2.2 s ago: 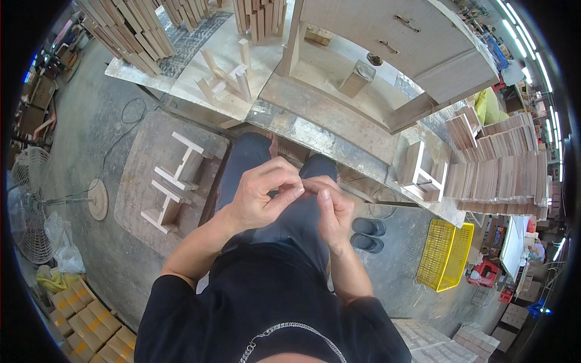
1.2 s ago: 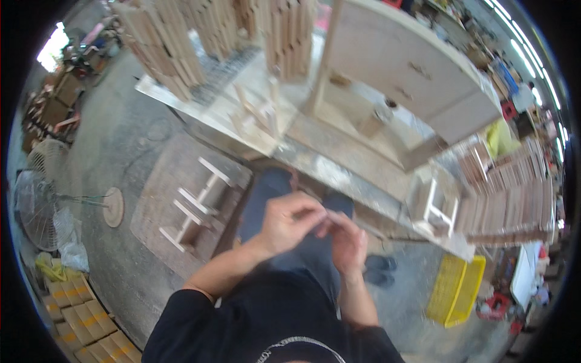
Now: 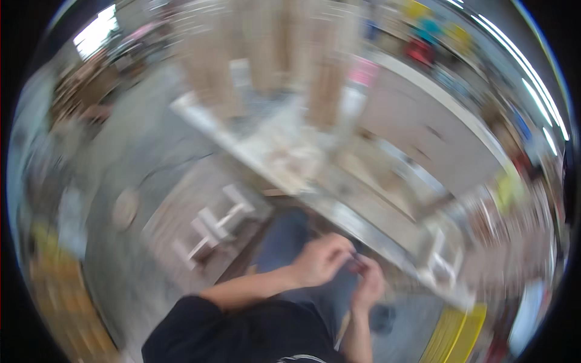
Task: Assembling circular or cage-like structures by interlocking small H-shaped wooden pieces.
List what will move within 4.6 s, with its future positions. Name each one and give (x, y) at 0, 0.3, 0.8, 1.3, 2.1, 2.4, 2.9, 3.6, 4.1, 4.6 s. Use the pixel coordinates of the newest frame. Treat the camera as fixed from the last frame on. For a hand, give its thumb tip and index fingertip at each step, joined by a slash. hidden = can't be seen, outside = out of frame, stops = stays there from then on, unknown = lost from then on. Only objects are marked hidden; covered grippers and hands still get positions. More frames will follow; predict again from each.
left hand: (346, 253)/(345, 253) (342, 250)/(339, 248) (342, 249)/(341, 241) (339, 255)/(341, 247) (352, 266)/(350, 262) (355, 265)/(356, 275) (341, 284)/(337, 284) (342, 288)/(335, 291) (346, 291)/(336, 295) (352, 279)/(342, 283)
right hand: (371, 267)/(357, 258) (375, 253)/(361, 246) (360, 243)/(347, 242) (365, 249)/(345, 247) (364, 257)/(358, 266) (346, 267)/(363, 269) (328, 286)/(351, 271) (325, 294)/(342, 272) (331, 294)/(348, 271) (336, 292)/(364, 269)

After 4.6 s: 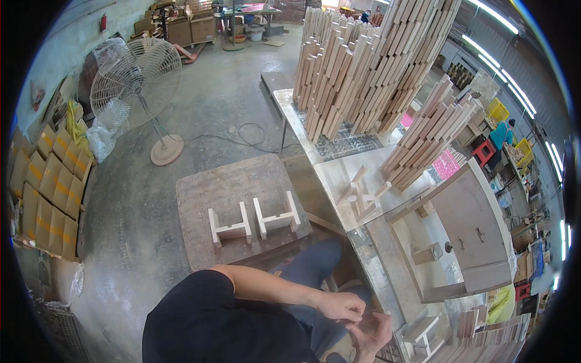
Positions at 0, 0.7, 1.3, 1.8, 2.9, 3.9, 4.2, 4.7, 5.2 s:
H-shaped wooden piece: (230, 226) (230, 226) (230, 226) (230, 226) (230, 226) (221, 214) (180, 179) (360, 274) (393, 334)
H-shaped wooden piece: (425, 338) (425, 338) (425, 338) (425, 338) (425, 338) (424, 340) (423, 340) (425, 354) (391, 325)
left hand: (361, 321)/(350, 321) (360, 314)/(358, 310) (349, 321)/(343, 318) (348, 325)/(338, 324) (350, 281)/(347, 278) (208, 216)/(207, 211) (189, 185)/(192, 184) (332, 269)/(342, 265) (365, 331)/(370, 328)
right hand: (341, 327)/(373, 318) (345, 317)/(372, 308) (339, 320)/(367, 307) (337, 323)/(368, 310) (372, 320)/(370, 329) (426, 358)/(431, 352) (421, 352)/(425, 349) outside (370, 343)/(377, 333)

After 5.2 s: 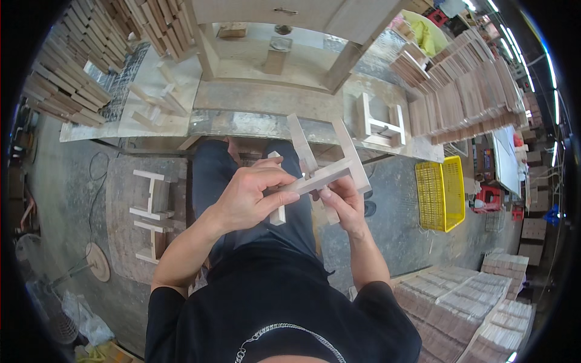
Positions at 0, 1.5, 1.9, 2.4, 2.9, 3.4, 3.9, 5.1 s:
H-shaped wooden piece: (316, 179) (275, 109) (269, 58) (267, 48) (272, 44) (268, 49) (266, 53) (146, 108)
H-shaped wooden piece: (309, 165) (270, 108) (273, 66) (287, 61) (292, 53) (289, 59) (279, 68) (161, 101)
left hand: (293, 198)/(295, 187) (253, 123)/(258, 131) (252, 81)/(252, 74) (262, 59)/(257, 58) (261, 50)/(254, 45) (259, 56)/(253, 52) (255, 64)/(248, 62) (172, 129)/(151, 122)
right hand: (323, 192)/(317, 176) (282, 126)/(275, 127) (289, 73)/(279, 79) (318, 67)/(304, 73) (384, 221)/(374, 222) (371, 197)/(362, 201) (362, 204)/(354, 209) (177, 102)/(184, 90)

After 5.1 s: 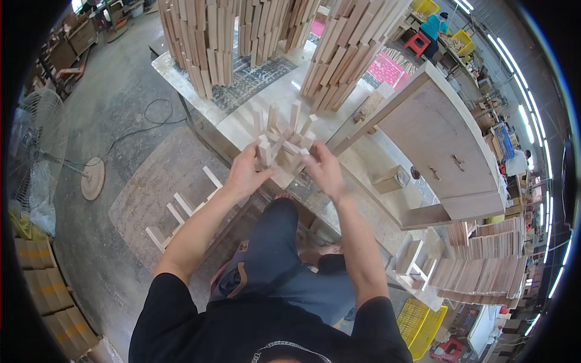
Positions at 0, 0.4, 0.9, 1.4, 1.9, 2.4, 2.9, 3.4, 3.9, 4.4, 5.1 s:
H-shaped wooden piece: (166, 227) (166, 227) (166, 227) (173, 227) (164, 222) (118, 204) (325, 262) (327, 260) (324, 238) (363, 200) (384, 166)
H-shaped wooden piece: (418, 268) (418, 268) (418, 268) (424, 265) (451, 276) (357, 264) (332, 251) (332, 255) (339, 243) (373, 207) (394, 185)
left hand: (275, 171)/(259, 147) (270, 160)/(257, 156) (242, 146)/(233, 131) (177, 233)/(167, 216) (165, 236)/(159, 236) (144, 227)/(143, 223) (318, 284)/(325, 270) (324, 280)/(326, 271) (330, 251)/(326, 253) (353, 200)/(357, 200) (380, 169)/(371, 164)
right hand: (300, 157)/(309, 150) (290, 160)/(304, 157) (413, 278)/(419, 272) (426, 278)/(428, 274) (427, 296)/(434, 289) (358, 279)/(355, 270) (335, 274)/(333, 265) (337, 280)/(334, 270) (346, 263)/(338, 256) (378, 218)/(369, 216) (409, 213)/(395, 212)

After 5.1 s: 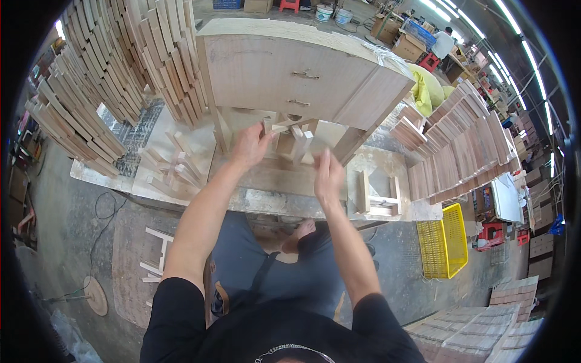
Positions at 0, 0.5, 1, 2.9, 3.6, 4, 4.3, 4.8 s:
H-shaped wooden piece: (283, 126) (279, 128) (280, 128) (155, 229) (160, 167) (166, 171) (165, 172) (170, 160)
H-shaped wooden piece: (300, 137) (295, 136) (297, 136) (180, 221) (163, 168) (168, 168) (166, 170) (177, 160)
left hand: (273, 134)/(265, 134) (269, 132)/(262, 130) (270, 131)/(266, 127) (164, 206)/(178, 215) (182, 199)/(152, 177) (189, 190)/(167, 180) (183, 188)/(166, 182) (169, 180)/(156, 172)
right hand: (326, 153)/(316, 160) (358, 276)/(349, 282) (354, 270)/(347, 274) (280, 209)/(273, 196) (198, 143)/(198, 139) (195, 175)/(204, 148) (189, 175)/(200, 152) (264, 214)/(267, 209)

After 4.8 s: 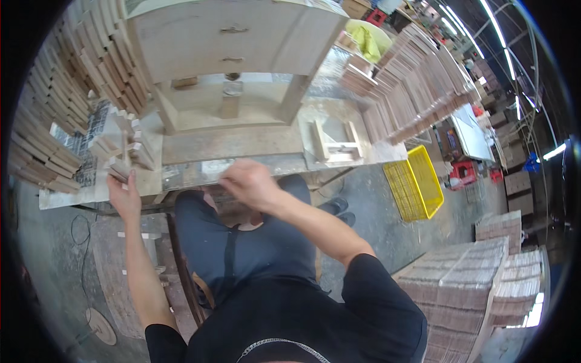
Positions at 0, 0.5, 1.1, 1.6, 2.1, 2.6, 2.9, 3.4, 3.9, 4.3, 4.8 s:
H-shaped wooden piece: hidden hidden (153, 298) (91, 336) (233, 233) (230, 215) (218, 205) (222, 197) (224, 177) (230, 124) (225, 91)
H-shaped wooden piece: (338, 144) (334, 142) (365, 127) (216, 200) (225, 211) (223, 204) (212, 200) (221, 193) (223, 175) (235, 127) (247, 94)
left hand: (130, 173)/(117, 168) (126, 190)/(108, 186) (168, 303)/(163, 306) (107, 331)/(103, 327) (225, 248)/(217, 236) (223, 229)/(222, 220) (210, 217)/(213, 213) (211, 206)/(214, 206) (217, 186)/(218, 190) (219, 146)/(213, 138) (220, 98)/(213, 101)
right hand: (226, 181)/(228, 176) (356, 154)/(358, 146) (370, 151)/(370, 142) (247, 219)/(245, 209) (248, 232)/(240, 214) (250, 223)/(242, 213) (240, 216)/(236, 211) (240, 207)/(237, 206) (246, 188)/(241, 189) (251, 132)/(246, 136) (273, 104)/(265, 113)

